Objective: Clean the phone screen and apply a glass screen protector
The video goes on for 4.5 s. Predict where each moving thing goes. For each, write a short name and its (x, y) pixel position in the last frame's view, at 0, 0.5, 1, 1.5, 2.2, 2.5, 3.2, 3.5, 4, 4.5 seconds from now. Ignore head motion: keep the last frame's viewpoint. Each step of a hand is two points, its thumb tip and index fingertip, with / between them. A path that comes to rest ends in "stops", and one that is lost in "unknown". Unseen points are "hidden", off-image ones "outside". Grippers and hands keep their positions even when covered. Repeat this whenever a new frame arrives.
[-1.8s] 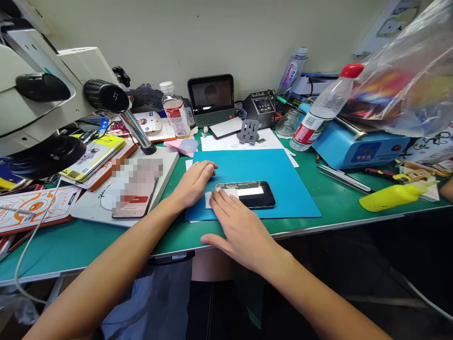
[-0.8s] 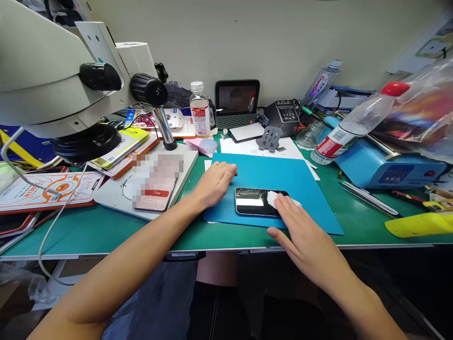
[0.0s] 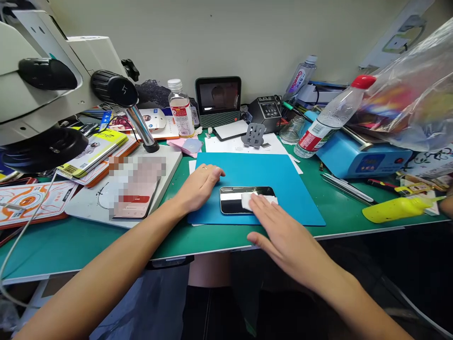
white cleaning wipe: (258, 201) (250, 197) (252, 196) (260, 189) (237, 188) (245, 204) (235, 204) (259, 210) (254, 187) (237, 207)
left hand: (220, 166)/(225, 179) (220, 168)/(225, 179) (235, 225)/(241, 178) (239, 213)/(240, 183) (217, 188)/(224, 181) (217, 191)/(224, 185) (222, 174)/(222, 178) (223, 175)/(224, 181) stops
right hand: (246, 235)/(246, 200) (234, 234)/(240, 195) (232, 225)/(239, 195) (237, 217)/(246, 188) (212, 214)/(223, 186) (230, 234)/(234, 202) (209, 244)/(223, 203) (244, 247)/(248, 209) (226, 214)/(243, 183) (225, 244)/(228, 206)

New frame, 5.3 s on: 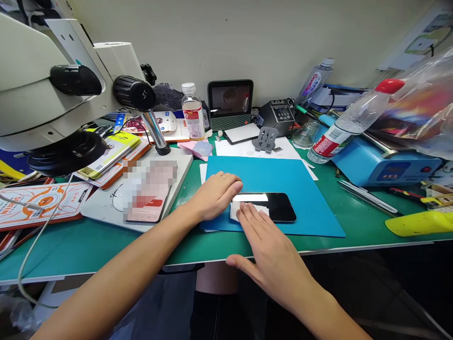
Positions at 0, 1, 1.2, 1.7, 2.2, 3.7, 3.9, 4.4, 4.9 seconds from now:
black-screen smartphone: (264, 208) (264, 208) (264, 208) (265, 210) (264, 210) (250, 194) (250, 193) (246, 194) (250, 203)
white cleaning wipe: (248, 212) (273, 220) (296, 220) (305, 223) (315, 195) stops
left hand: (241, 181)/(242, 189) (239, 182)/(241, 185) (242, 185)/(242, 186) (253, 212)/(250, 193) (242, 225)/(253, 196) (259, 218)/(251, 174) (259, 219)/(253, 172) (261, 223)/(256, 161) (262, 230)/(262, 166)
right hand: (227, 256)/(237, 211) (250, 261)/(256, 215) (280, 251)/(280, 214) (310, 222)/(302, 220) (276, 224)/(273, 192) (258, 218)/(263, 174) (259, 218)/(258, 179) (267, 204)/(259, 165) (259, 218)/(247, 172)

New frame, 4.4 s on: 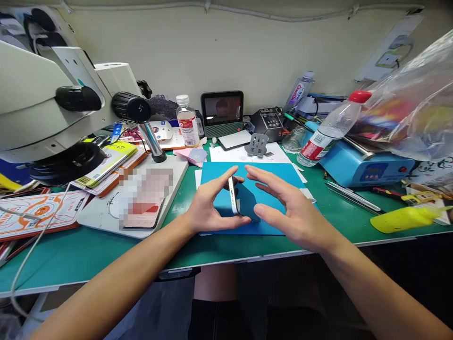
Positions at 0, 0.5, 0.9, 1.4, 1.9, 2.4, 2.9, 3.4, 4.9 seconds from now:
black-screen smartphone: (234, 195) (238, 204) (239, 206) (241, 209) (241, 210) (241, 211) (240, 211) (239, 210) (239, 191)
clear glass screen protector: hidden hidden hidden hidden hidden hidden (245, 211) (249, 210) (295, 175)
left hand: (248, 222)/(242, 165) (249, 229)/(245, 169) (250, 230)/(246, 171) (250, 233)/(248, 175) (249, 234)/(252, 179) (250, 235)/(253, 180) (249, 234)/(252, 180) (249, 233)/(252, 180) (241, 196)/(231, 174)
right hand: (253, 205)/(246, 169) (245, 217)/(235, 175) (247, 219)/(235, 176) (250, 221)/(235, 178) (253, 224)/(234, 185) (253, 223)/(234, 186) (255, 223)/(234, 185) (257, 226)/(237, 182) (312, 176)/(327, 153)

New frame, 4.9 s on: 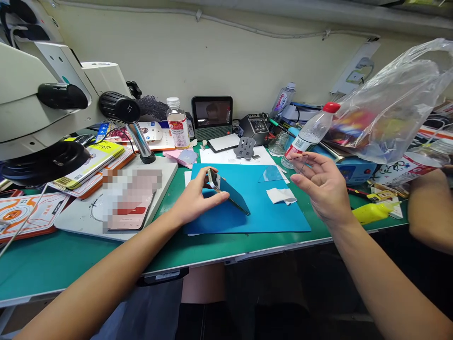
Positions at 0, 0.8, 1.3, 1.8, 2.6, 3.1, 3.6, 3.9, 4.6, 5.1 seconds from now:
black-screen smartphone: (228, 191) (240, 203) stops
white cleaning wipe: (281, 195) (281, 195) (281, 196) (263, 206) (245, 211) (244, 209) (243, 208) (242, 209) (237, 203) (235, 201)
clear glass screen protector: (277, 175) (252, 177) (245, 178) stops
left hand: (229, 196)/(220, 174) (233, 218)/(224, 194) (231, 219)/(223, 194) (231, 221)/(225, 196) (232, 223)/(227, 196) (235, 214)/(233, 201) (230, 198)/(230, 203) (236, 208)/(236, 205) (230, 196)/(232, 199) (228, 195)/(230, 198)
right hand: (292, 176)/(304, 155) (272, 183)/(266, 167) (278, 189)/(275, 182) (262, 219)/(254, 206) (242, 243)/(241, 211) (250, 207)/(248, 200) (248, 205)/(245, 198) (245, 203)/(243, 202) (247, 203)/(242, 197) (241, 202)/(236, 200)

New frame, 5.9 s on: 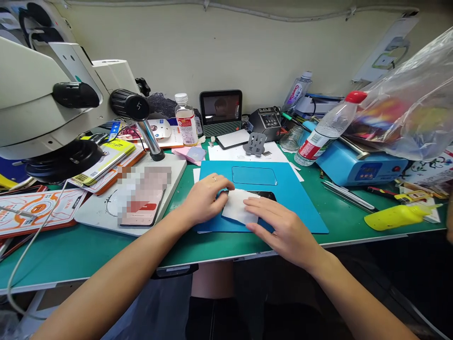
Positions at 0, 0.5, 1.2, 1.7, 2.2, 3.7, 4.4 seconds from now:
white cleaning wipe: (241, 207) (234, 197) (265, 207) (242, 196) (269, 209) (260, 208) (255, 205)
left hand: (223, 192)/(233, 193) (217, 180)/(226, 179) (221, 180)/(227, 181) (222, 179)/(228, 181) (221, 178)/(227, 181) (226, 178)/(230, 184) (225, 176)/(230, 185)
right hand: (249, 224)/(240, 209) (203, 225)/(223, 189) (246, 240)/(251, 200) (209, 219)/(230, 186) (247, 242)/(253, 203) (241, 233)/(242, 201) (239, 227)/(238, 199)

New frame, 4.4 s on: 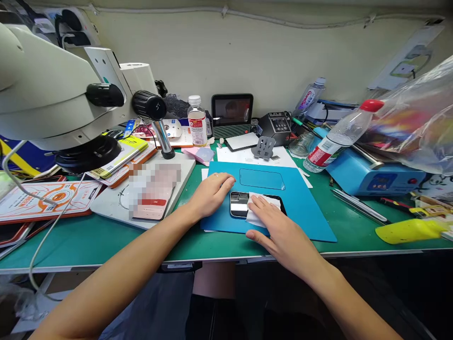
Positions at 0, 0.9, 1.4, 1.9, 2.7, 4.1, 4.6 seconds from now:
white cleaning wipe: (263, 209) (259, 215) (254, 213) (257, 217) (246, 214) (271, 205) (276, 223)
left hand: (234, 178)/(238, 187) (234, 179)/(239, 188) (232, 177)/(237, 185) (231, 175)/(236, 185) (229, 175)/(234, 185) (232, 175)/(232, 170) (233, 176)/(234, 175)
right hand: (245, 229)/(245, 201) (241, 234)/(242, 207) (235, 232)/(238, 203) (242, 253)/(244, 212) (229, 259)/(237, 206) (242, 226)/(259, 195) (279, 234)/(263, 223)

